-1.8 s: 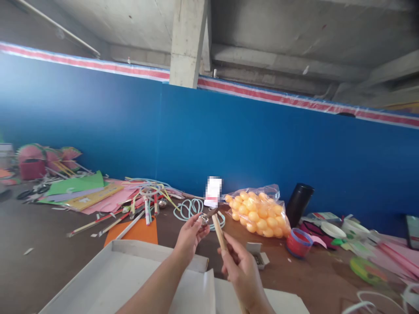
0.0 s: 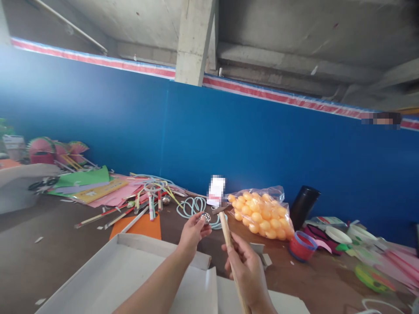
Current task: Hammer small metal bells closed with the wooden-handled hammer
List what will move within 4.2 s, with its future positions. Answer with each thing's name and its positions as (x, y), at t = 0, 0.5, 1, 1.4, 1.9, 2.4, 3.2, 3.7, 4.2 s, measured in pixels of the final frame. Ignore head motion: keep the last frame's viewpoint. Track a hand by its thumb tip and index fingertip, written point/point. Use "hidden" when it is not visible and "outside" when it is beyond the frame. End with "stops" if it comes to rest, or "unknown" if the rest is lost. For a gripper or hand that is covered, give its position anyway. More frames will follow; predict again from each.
wooden-handled hammer: (229, 247) (227, 247) (227, 248) (228, 248) (226, 247) (228, 247) (224, 248) (220, 270) (219, 276)
right hand: (228, 245)/(228, 232) (227, 246)/(227, 232) (226, 246)/(226, 233) (227, 246)/(227, 232) (226, 246)/(225, 233) (227, 246)/(227, 232) (224, 247)/(223, 234) (217, 258)/(212, 254) (254, 251)/(250, 255)

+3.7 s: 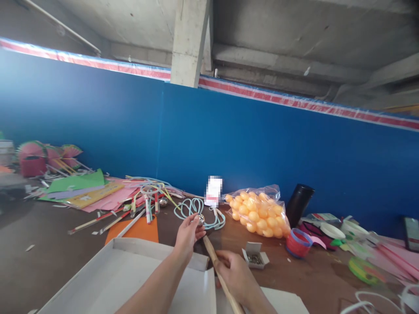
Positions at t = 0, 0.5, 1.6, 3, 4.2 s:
wooden-handled hammer: (217, 270) (220, 281) stops
small round silver bell: (200, 219) (202, 221) (205, 223) (206, 223) (209, 224)
small metal tack: hidden hidden hidden (256, 244) (239, 242)
left hand: (199, 216)/(198, 214) (202, 217)/(201, 215) (206, 219)/(205, 217) (208, 219)/(206, 216) (210, 221)/(209, 219)
right hand: (215, 258)/(209, 254) (251, 250)/(247, 254) (250, 254)/(248, 260) (257, 243)/(256, 245) (242, 243)/(240, 238)

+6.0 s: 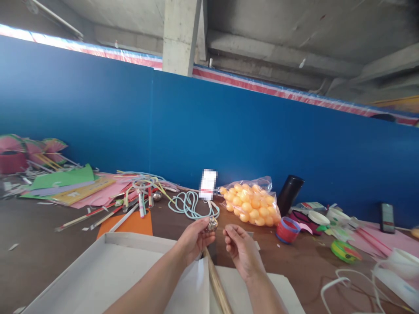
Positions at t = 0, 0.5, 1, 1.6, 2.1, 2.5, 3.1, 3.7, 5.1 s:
small round silver bell: (212, 224) (215, 227) (216, 229) (216, 230) (215, 232) (215, 233) (215, 234) (215, 235) (197, 213)
left hand: (209, 219)/(212, 219) (212, 221)/(217, 226) (213, 221)/(217, 227) (213, 222)/(218, 230) (214, 222)/(219, 232) (214, 222)/(220, 234) (215, 223)/(220, 235) (215, 223)/(220, 236) (193, 209)/(196, 210)
right hand: (228, 226)/(228, 229) (225, 229)/(223, 228) (225, 229)/(223, 231) (223, 230)/(222, 232) (224, 231)/(223, 234) (223, 232)/(223, 235) (222, 234)/(223, 239) (221, 234)/(225, 240) unknown

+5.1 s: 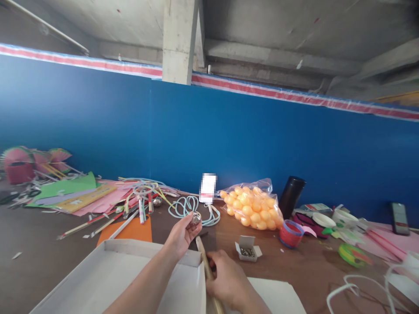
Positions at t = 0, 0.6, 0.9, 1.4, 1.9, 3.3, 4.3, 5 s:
wooden-handled hammer: hidden (226, 250) (219, 252) (221, 250) (221, 249) (219, 249) (216, 249) (216, 249)

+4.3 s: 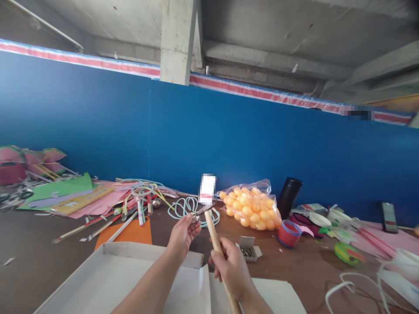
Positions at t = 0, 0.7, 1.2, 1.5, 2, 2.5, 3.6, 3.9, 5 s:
wooden-handled hammer: (218, 250) (217, 250) (214, 265) (214, 265) (211, 269) (211, 275) stops
small round silver bell: (195, 218) (194, 218) (196, 218) (197, 218) (200, 218) (199, 221) (199, 224) (201, 225) (203, 225)
left hand: (192, 216)/(193, 216) (191, 215)/(194, 217) (193, 216)/(195, 217) (194, 215)/(196, 216) (195, 214)/(200, 216) (194, 214)/(205, 217) (194, 214)/(208, 219) (195, 215)/(210, 221) (196, 215)/(211, 222)
right hand: (214, 249)/(210, 242) (214, 250)/(211, 242) (212, 257)/(210, 261) (211, 258)/(209, 259) (210, 256)/(210, 265) (255, 241)/(253, 245) (248, 251)/(246, 256) (246, 249)/(246, 254) (244, 248)/(243, 255)

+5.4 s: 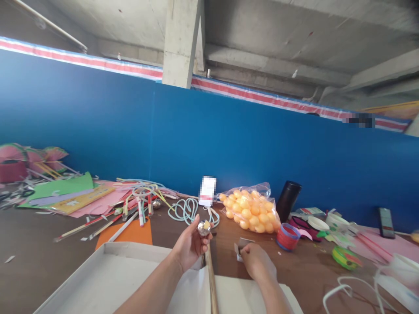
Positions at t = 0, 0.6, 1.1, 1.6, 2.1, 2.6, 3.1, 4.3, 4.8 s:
small round silver bell: (204, 228) (205, 227) (208, 229) (208, 229) (210, 230) (217, 236) (217, 238) stops
small metal tack: hidden (232, 237) (229, 236) (228, 238) (230, 238) (221, 235) (221, 238) hidden hidden
left hand: (198, 217)/(212, 225) (199, 217)/(212, 223) (203, 219)/(214, 225) (204, 219)/(213, 226) (206, 221)/(216, 227) (216, 233)/(221, 234) (217, 235)/(221, 236) (218, 235)/(224, 242) (219, 237)/(224, 243)
right hand: (245, 251)/(243, 258) (235, 235)/(234, 238) (233, 236)/(230, 235) (234, 237)/(233, 236) (233, 237)/(233, 237) (225, 237)/(223, 236) (225, 239)/(224, 240) (226, 241)/(227, 245) (224, 242)/(226, 246)

